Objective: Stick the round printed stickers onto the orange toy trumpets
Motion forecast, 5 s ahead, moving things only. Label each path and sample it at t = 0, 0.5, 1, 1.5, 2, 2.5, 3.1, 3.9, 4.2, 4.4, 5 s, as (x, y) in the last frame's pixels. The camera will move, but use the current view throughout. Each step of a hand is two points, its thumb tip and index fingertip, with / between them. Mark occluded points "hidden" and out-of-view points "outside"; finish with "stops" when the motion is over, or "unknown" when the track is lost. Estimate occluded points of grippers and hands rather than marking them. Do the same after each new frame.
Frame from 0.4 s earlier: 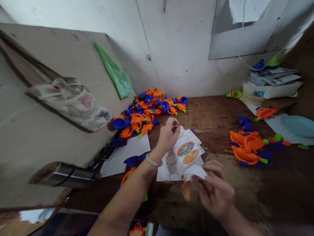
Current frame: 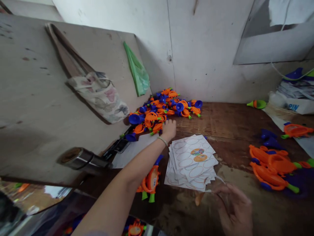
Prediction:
orange oval barcode sticker: (199, 198) (225, 138) (205, 195) (199, 198) (200, 197) (201, 195) (203, 197) (202, 187) hidden hidden hidden
colorful oval sticker: (220, 180) (251, 142) (242, 172) (241, 149) (237, 152) (237, 149) (235, 147) (233, 154) (210, 164) (210, 184) (203, 192)
orange toy trumpet with blue bell: (158, 127) (194, 178) (192, 186) (195, 199) (198, 204) (201, 202) (203, 204) (208, 188) (204, 190) (205, 199) (201, 190)
left hand: (179, 131)/(176, 125) (191, 175)/(201, 162) (186, 179)/(187, 157) (200, 211)/(189, 175) (203, 214)/(195, 188) (201, 204)/(199, 189) (200, 203)/(199, 197) (197, 192)/(192, 168) (209, 204)/(199, 168) (203, 200)/(197, 166) (206, 210)/(197, 169)
right hand: (216, 192)/(216, 191) (226, 167)/(251, 154) (209, 192)/(257, 185) (213, 187)/(245, 161) (211, 188)/(241, 163) (212, 187)/(242, 164) (212, 182)/(240, 163) (216, 175)/(241, 154) (203, 211)/(222, 181) (213, 207)/(217, 195) (206, 183)/(217, 182)

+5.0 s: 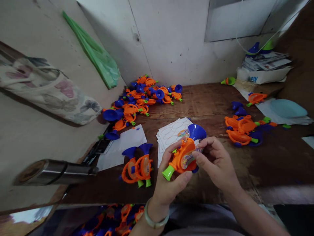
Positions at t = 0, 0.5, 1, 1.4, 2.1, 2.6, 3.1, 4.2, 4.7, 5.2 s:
white sticker sheet: (176, 132) (176, 132) (176, 132) (176, 132) (176, 132) (179, 140) (179, 162) (192, 175) (190, 171) (184, 160)
colorful oval sticker: (189, 159) (189, 157) (189, 157) (186, 157) (172, 159) hidden hidden hidden hidden hidden
colorful oval sticker: (183, 133) (183, 133) (183, 133) (183, 133) (182, 134) (182, 134) (182, 156) (215, 146) (207, 160) (214, 148)
orange oval barcode sticker: (187, 137) (187, 137) (187, 137) (187, 137) (187, 137) (185, 139) (188, 164) (200, 172) (204, 171) (199, 158)
orange toy trumpet with blue bell: (184, 156) (183, 154) (183, 155) (182, 155) (167, 159) (134, 157) stops
left hand: (192, 172)/(182, 144) (189, 164)/(181, 144) (186, 162)/(181, 146) (184, 164)/(179, 147) (166, 164)/(160, 148) (149, 166)/(147, 151) (176, 137)/(172, 127) (177, 137)/(175, 134) (183, 138)/(179, 134) (176, 126)/(178, 124)
right hand: (190, 152)/(199, 149) (190, 152)/(199, 150) (190, 151)/(197, 149) (188, 150)/(193, 149) (191, 133)/(199, 119) (181, 133)/(184, 129) (189, 151)/(188, 144) (219, 164)/(223, 154) (209, 164)/(213, 148) (216, 161)/(210, 166)

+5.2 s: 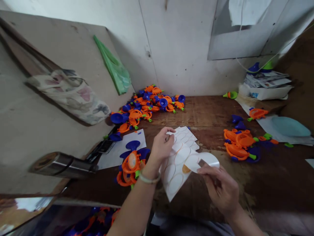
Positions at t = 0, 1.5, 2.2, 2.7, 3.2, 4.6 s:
white sticker sheet: (177, 168) (168, 142) stops
colorful oval sticker: (206, 159) (227, 148) (208, 131) (183, 163) (200, 124) (197, 129)
orange oval barcode sticker: (188, 167) hidden (195, 177) (175, 226) (214, 180) (178, 163)
orange toy trumpet with blue bell: (124, 128) (181, 171) (181, 164) hidden hidden (175, 162)
left hand: (173, 134)/(176, 132) (186, 196)/(180, 149) (169, 164)/(170, 153) unknown
right hand: (206, 172)/(198, 176) (186, 169)/(199, 152) (199, 160)/(218, 137) (178, 221)/(199, 170) (210, 148)/(207, 134) (184, 158)/(206, 137)

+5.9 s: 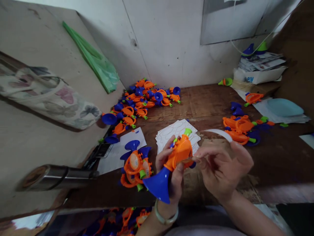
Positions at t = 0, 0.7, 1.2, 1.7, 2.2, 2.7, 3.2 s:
colorful oval sticker: (217, 134) (216, 124) (197, 117) (190, 139) (175, 167) stops
orange toy trumpet with blue bell: (180, 154) (179, 164) (180, 161) (183, 162) (170, 161) stops
left hand: (181, 163)/(173, 153) (183, 174)/(174, 168) (177, 167)/(173, 149) (193, 175)/(176, 149) (175, 170)/(162, 148) (177, 177)/(166, 148) (176, 170)/(167, 150)
right hand: (195, 152)/(227, 136) (190, 147)/(213, 131) (188, 146)/(204, 120) (183, 173)/(189, 150) (179, 155)/(185, 155) stops

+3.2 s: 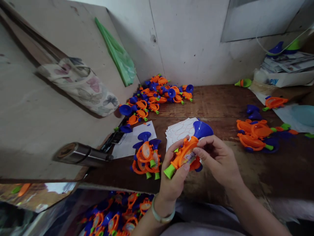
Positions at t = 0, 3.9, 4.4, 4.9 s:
orange toy trumpet with blue bell: hidden (175, 106) (165, 115) (165, 115)
orange toy trumpet with blue bell: hidden (172, 90) (166, 95) (166, 95)
left hand: (189, 163)/(182, 142) (179, 116)/(178, 105) (151, 101)/(154, 100) (137, 113)/(135, 113)
right hand: (194, 149)/(198, 149) (188, 102)/(195, 103) (162, 81)/(164, 78) (165, 95)/(165, 93)

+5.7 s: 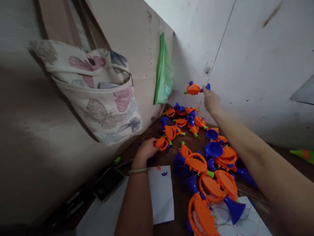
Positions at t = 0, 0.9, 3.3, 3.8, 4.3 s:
orange toy trumpet with blue bell: (161, 144) (176, 151) hidden hidden hidden
orange toy trumpet with blue bell: (194, 89) (197, 123) hidden hidden hidden
left hand: (160, 148)/(159, 143) (173, 153)/(177, 148) unknown
right hand: (198, 100)/(200, 93) (203, 119)/(203, 118) unknown

